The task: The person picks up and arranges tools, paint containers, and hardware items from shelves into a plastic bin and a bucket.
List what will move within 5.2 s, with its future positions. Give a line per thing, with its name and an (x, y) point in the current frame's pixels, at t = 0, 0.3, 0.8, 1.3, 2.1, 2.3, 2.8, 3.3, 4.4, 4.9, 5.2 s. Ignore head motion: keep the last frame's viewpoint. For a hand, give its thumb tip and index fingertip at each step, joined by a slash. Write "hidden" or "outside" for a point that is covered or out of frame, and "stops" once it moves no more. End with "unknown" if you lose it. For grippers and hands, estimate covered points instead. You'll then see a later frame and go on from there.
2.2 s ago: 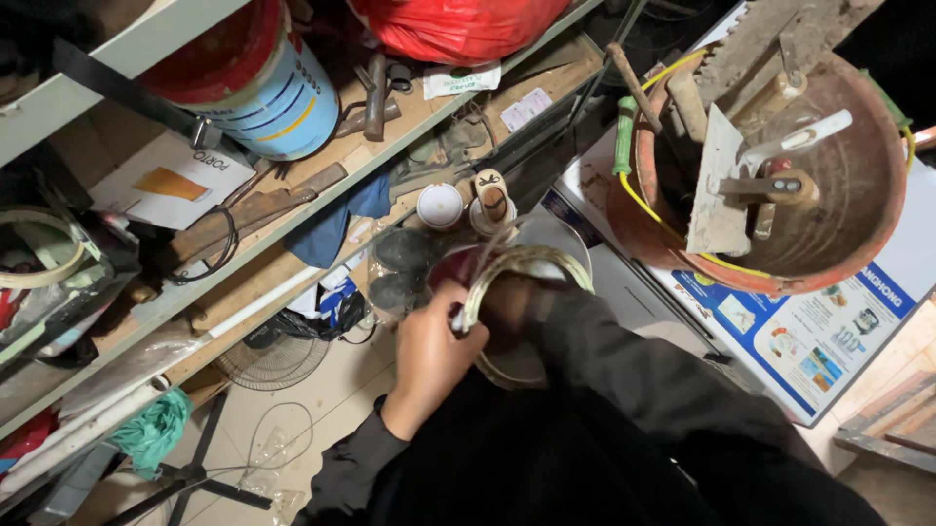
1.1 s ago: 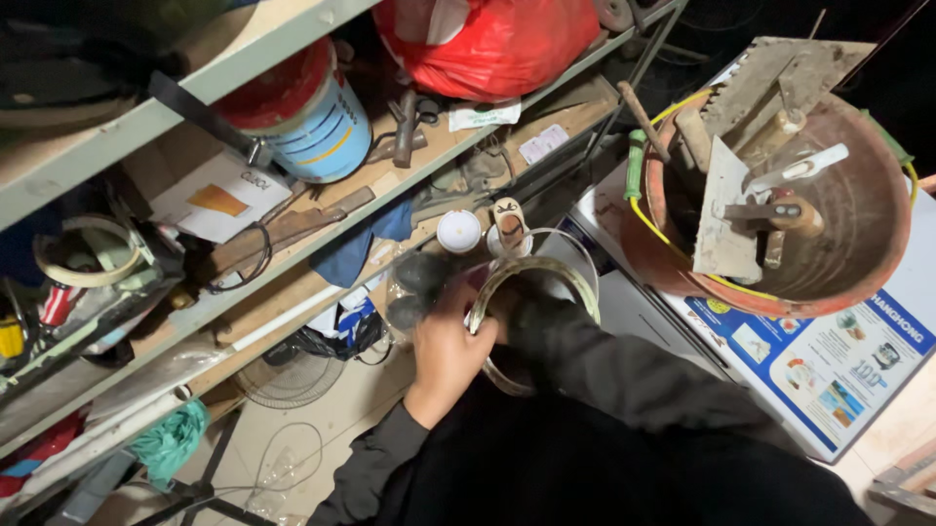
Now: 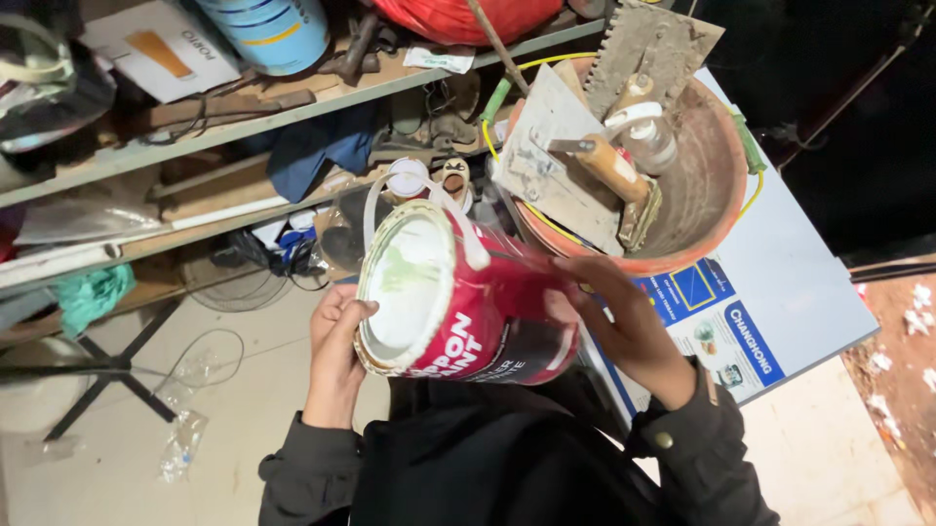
open dark red paint can: (465, 300) (502, 324) (635, 365) (711, 316) (813, 290) stops
blue paint bucket with red lid: (266, 29) (266, 29) (266, 29) (266, 29) (266, 29) (266, 29) (266, 29) (266, 29) (266, 29) (264, 76) (268, 81)
left hand: (370, 305)/(370, 293) (405, 345)/(401, 309) (563, 368)/(557, 311) (652, 302)/(643, 262) (553, 265)/(527, 237) (562, 264)/(538, 233) (556, 256)/(541, 240) (532, 282)/(523, 267) (249, 234)/(252, 228) (224, 187)/(226, 181) (194, 118)/(190, 118)
right hand: (571, 298)/(559, 262) (589, 328)/(580, 286) (692, 348)/(674, 318) (729, 331)/(744, 314) (599, 346)/(598, 310) (612, 316)/(602, 292) (659, 275)/(660, 273) (630, 276)/(599, 264) (249, 89)/(252, 89) (271, 41)/(273, 41) (292, 59)/(290, 59)

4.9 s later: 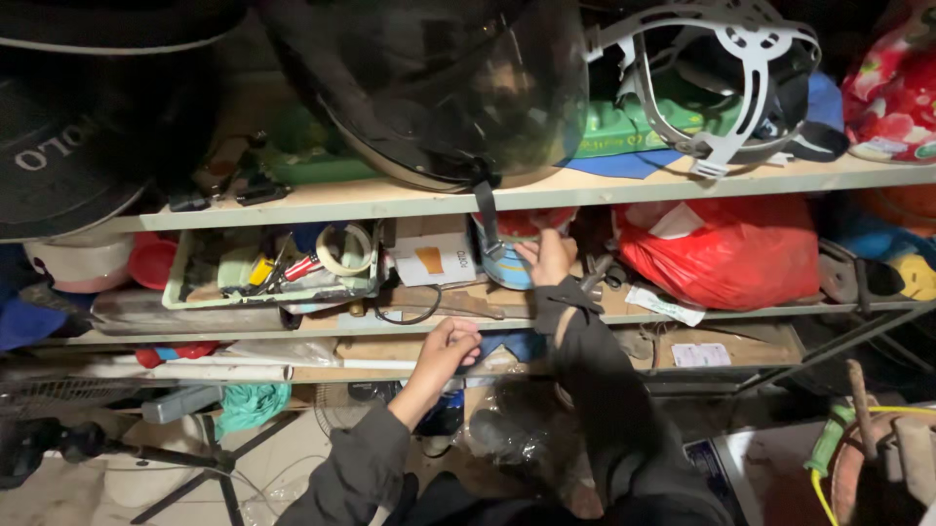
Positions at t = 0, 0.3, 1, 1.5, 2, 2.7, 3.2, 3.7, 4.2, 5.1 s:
blue paint bucket with red lid: (519, 245) (535, 259) (550, 399) (619, 514) outside outside outside outside stops
left hand: (474, 337)/(475, 330) (478, 278)/(466, 271) (506, 374)/(512, 374) (582, 500)/(577, 496) outside outside outside outside outside (470, 507)/(470, 495)
right hand: (543, 226)/(540, 224) (567, 253)/(561, 250) (629, 414)/(624, 408) outside outside outside outside outside outside (506, 519)/(508, 514)

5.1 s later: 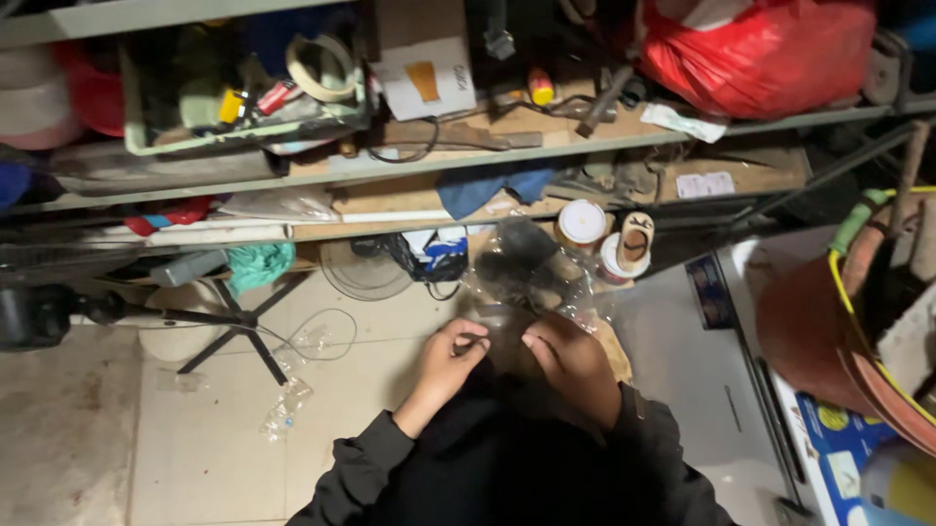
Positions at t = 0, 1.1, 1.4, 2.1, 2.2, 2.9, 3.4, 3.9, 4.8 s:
pale green plastic tool tray: (246, 91) (246, 91) (246, 91) (291, 106) (296, 108) (302, 134) (313, 159) (315, 187) (539, 332)
left hand: (487, 343)/(486, 333) (364, 332)/(359, 321) (288, 267)/(294, 265) (248, 157)/(237, 135) (255, 162)/(241, 140) (263, 192)/(266, 193) (271, 238)/(280, 239) (278, 286)/(287, 281) (457, 423)/(462, 425)
right hand: (528, 341)/(530, 337) (420, 305)/(410, 296) (318, 215)/(314, 205) (354, 108)/(346, 117) (359, 115)/(352, 122) (362, 160)/(360, 158) (371, 201)/(368, 195) (388, 259)/(380, 250) (621, 515)/(605, 475)

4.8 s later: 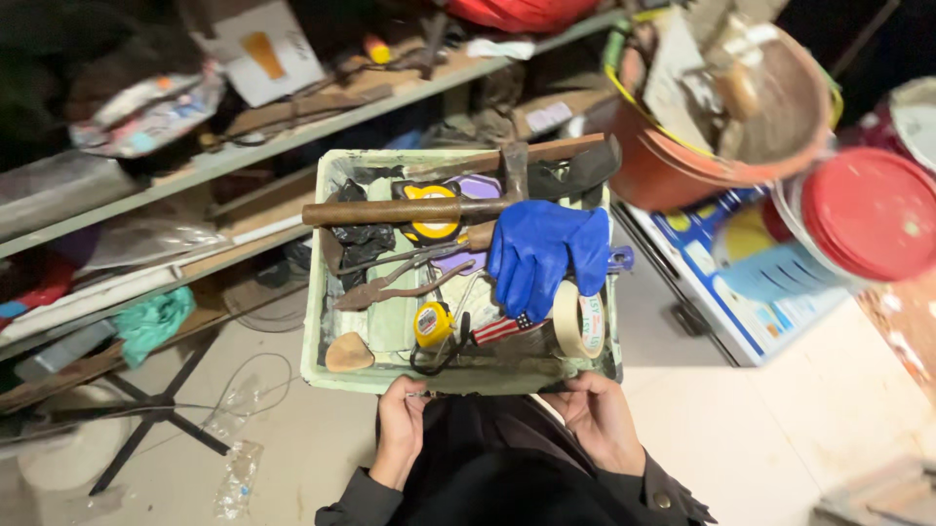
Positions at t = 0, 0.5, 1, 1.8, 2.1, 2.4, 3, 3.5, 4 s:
pale green plastic tool tray: (461, 270) (580, 301) (718, 278) (870, 255) (870, 250) (842, 261) (905, 270) (922, 278) outside
left hand: (413, 376)/(418, 377) (481, 389)/(478, 397) (618, 386)/(630, 390) (822, 361)/(824, 362) (866, 365)/(860, 353) outside (803, 375)/(722, 333) (827, 394)/(734, 348) (882, 380)/(785, 325)
right hand: (573, 382)/(551, 358) (655, 449)/(640, 422) (798, 433)/(781, 408) outside outside outside outside/(925, 256) outside outside

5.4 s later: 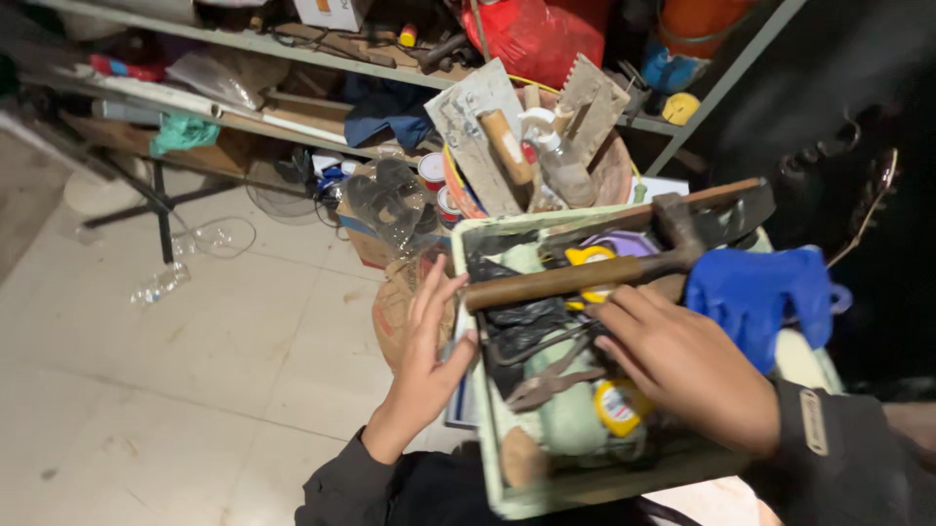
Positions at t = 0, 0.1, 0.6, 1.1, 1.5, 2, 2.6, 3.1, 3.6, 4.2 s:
hammer with wooden handle: (588, 276) (588, 276) (588, 276) (640, 249) (653, 280) (629, 198) (606, 188) (633, 205) (652, 213) (654, 203)
paintbrush with red-tipped handle: hidden hidden hidden hidden (586, 199) (586, 199) (586, 199) (590, 207) (593, 215) (606, 203)
flat rectangular plastering trowel: (490, 140) (490, 140) (490, 140) (490, 140) (490, 140) (560, 98) (541, 110) stops
left hand: (471, 335)/(465, 279) (445, 334)/(447, 277) (411, 318)/(439, 277) (513, 239)/(564, 237) (509, 216)/(535, 235) (519, 145)/(548, 136) (535, 147)/(556, 132) (562, 152)/(575, 157) (579, 187)/(576, 182) (592, 191)/(595, 184)
right hand: (600, 350)/(597, 316) (590, 347)/(583, 315) (600, 335)/(609, 304) (698, 288)/(687, 241) (696, 314)/(693, 280) (683, 237)/(689, 199) (582, 221)/(594, 226) (599, 235)/(615, 231) (612, 240)/(627, 232) (620, 234)/(636, 225)

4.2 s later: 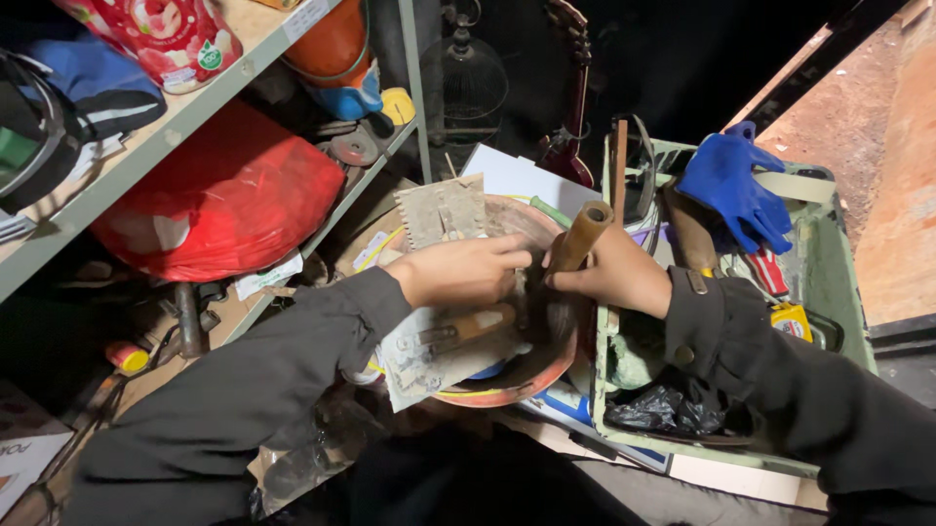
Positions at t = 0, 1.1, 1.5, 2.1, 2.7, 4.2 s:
hammer with wooden handle: (570, 256) (546, 274) (541, 273) (501, 254) (498, 265) (463, 257)
paintbrush with red-tipped handle: (519, 285) (457, 196) (466, 193) (473, 233) stops
flat rectangular plastering trowel: (450, 342) (450, 342) (450, 342) (450, 342) (427, 302) (413, 297)
pointed trowel with wooden handle: (692, 238) (692, 238) (692, 238) (692, 238) (692, 238) (627, 202)
left hand: (490, 289)/(481, 282) (350, 166)/(360, 149) (413, 158)/(419, 150) (448, 219)/(444, 206) (472, 296)/(481, 285) (564, 331)/(568, 310)
right hand: (555, 284)/(548, 264) (552, 279)/(542, 266) (547, 272)/(539, 255) (492, 258)/(491, 216) (504, 279)/(504, 254) (604, 229)/(638, 226)

